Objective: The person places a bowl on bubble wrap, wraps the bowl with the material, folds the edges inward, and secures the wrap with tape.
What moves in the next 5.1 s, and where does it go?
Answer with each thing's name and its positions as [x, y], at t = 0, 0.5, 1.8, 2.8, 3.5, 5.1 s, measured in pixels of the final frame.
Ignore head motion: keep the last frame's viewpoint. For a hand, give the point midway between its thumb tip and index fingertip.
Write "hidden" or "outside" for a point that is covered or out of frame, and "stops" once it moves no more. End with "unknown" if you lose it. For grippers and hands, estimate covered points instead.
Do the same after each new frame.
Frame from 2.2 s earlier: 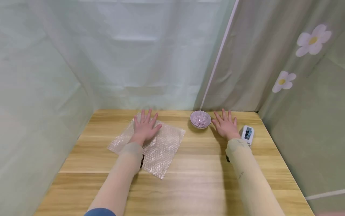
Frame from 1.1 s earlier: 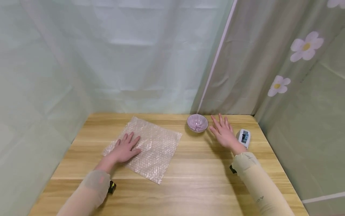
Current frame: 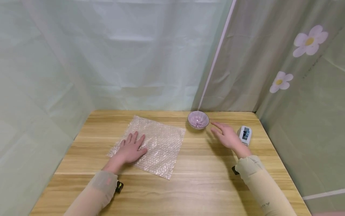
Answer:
clear bubble wrap sheet: [148, 146] [152, 147] [174, 155] [177, 158] [179, 157] [180, 157]
left hand: [139, 142] [143, 143] [163, 155] [166, 155] [166, 159] [165, 161]
right hand: [207, 125] [205, 132] [180, 161] unknown

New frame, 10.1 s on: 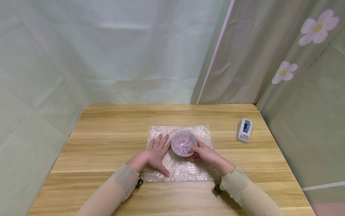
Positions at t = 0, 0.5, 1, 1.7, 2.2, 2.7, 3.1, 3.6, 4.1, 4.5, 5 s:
right hand: [184, 147] [186, 145] [203, 172] [209, 175] [209, 177] [207, 174] [206, 171] [203, 165] [201, 156] [200, 155] [197, 153]

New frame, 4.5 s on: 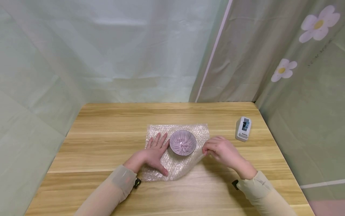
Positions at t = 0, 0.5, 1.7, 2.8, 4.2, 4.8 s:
right hand: [198, 154] [196, 152] [183, 137] [178, 142] stops

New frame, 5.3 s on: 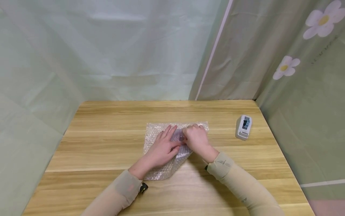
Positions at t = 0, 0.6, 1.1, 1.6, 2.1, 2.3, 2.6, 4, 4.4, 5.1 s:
right hand: [179, 140] [178, 141] [179, 140] [186, 122] [201, 119] [201, 121] [201, 123] stops

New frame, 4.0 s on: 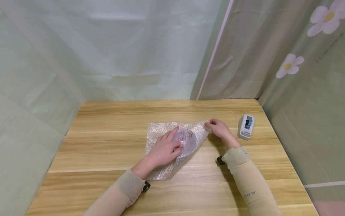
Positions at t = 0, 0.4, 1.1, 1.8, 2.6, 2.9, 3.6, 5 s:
right hand: [201, 124] [201, 124] [201, 123] [201, 122] [198, 118] [195, 119] [191, 121] [178, 138]

